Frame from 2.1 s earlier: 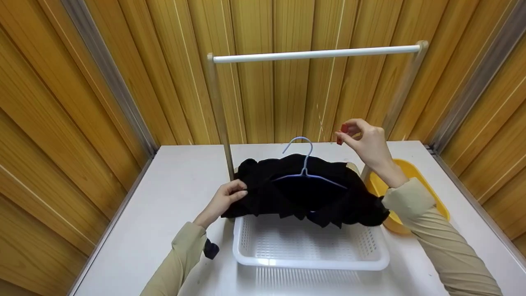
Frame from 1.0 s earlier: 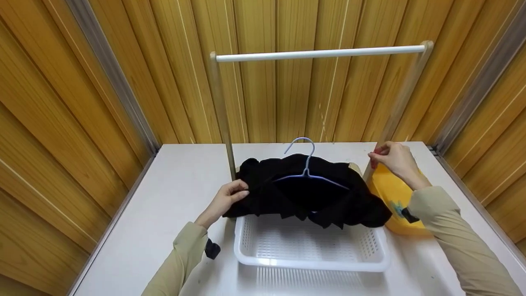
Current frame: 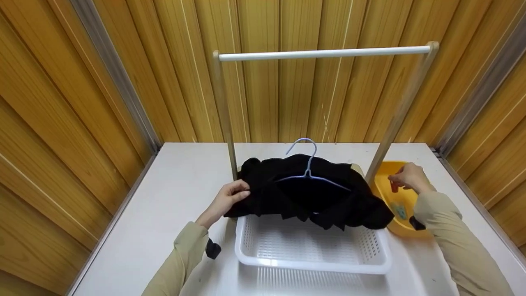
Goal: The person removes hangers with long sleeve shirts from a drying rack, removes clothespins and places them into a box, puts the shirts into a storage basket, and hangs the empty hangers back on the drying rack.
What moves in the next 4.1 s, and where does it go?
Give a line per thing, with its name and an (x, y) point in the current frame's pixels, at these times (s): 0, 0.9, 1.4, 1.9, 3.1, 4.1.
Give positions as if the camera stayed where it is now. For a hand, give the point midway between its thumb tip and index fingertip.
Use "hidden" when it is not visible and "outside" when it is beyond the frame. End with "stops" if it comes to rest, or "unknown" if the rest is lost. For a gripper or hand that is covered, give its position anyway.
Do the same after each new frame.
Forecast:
red clothespin: (394, 184) (395, 197) stops
right hand: (395, 182) (394, 196) (393, 197) (395, 192) (371, 169) (357, 193)

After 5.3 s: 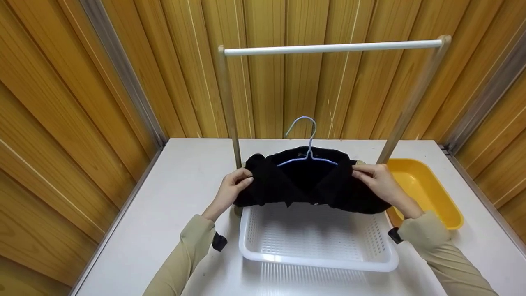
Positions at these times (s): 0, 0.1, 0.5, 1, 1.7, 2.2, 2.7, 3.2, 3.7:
blue wire hanger: (310, 157) (310, 156) (311, 156) (311, 156) (309, 155) (304, 156) (303, 156) (300, 155) (289, 153)
left hand: (257, 181) (257, 180) (267, 177) (279, 168) (291, 164) (295, 163) (296, 161) (293, 160) (283, 158)
right hand: (356, 174) (357, 174) (356, 173) (357, 172) (356, 172) (352, 171) (350, 172) (357, 171) (371, 171)

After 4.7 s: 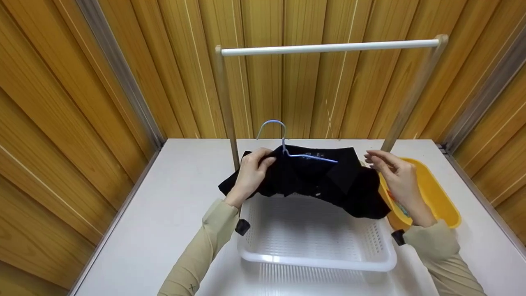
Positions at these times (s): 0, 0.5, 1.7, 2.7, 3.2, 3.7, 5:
right hand: (375, 159) (356, 158) (355, 162) (370, 158) (376, 160) (380, 159) (350, 175)

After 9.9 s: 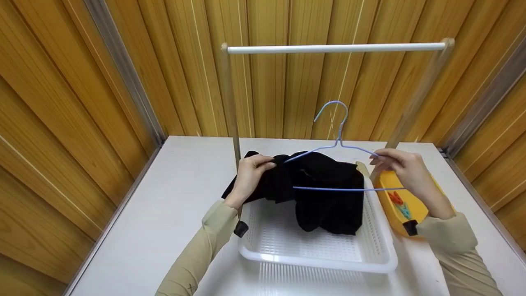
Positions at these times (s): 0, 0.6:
blue wire hanger: (339, 147) (361, 140)
right hand: (382, 160) (403, 153)

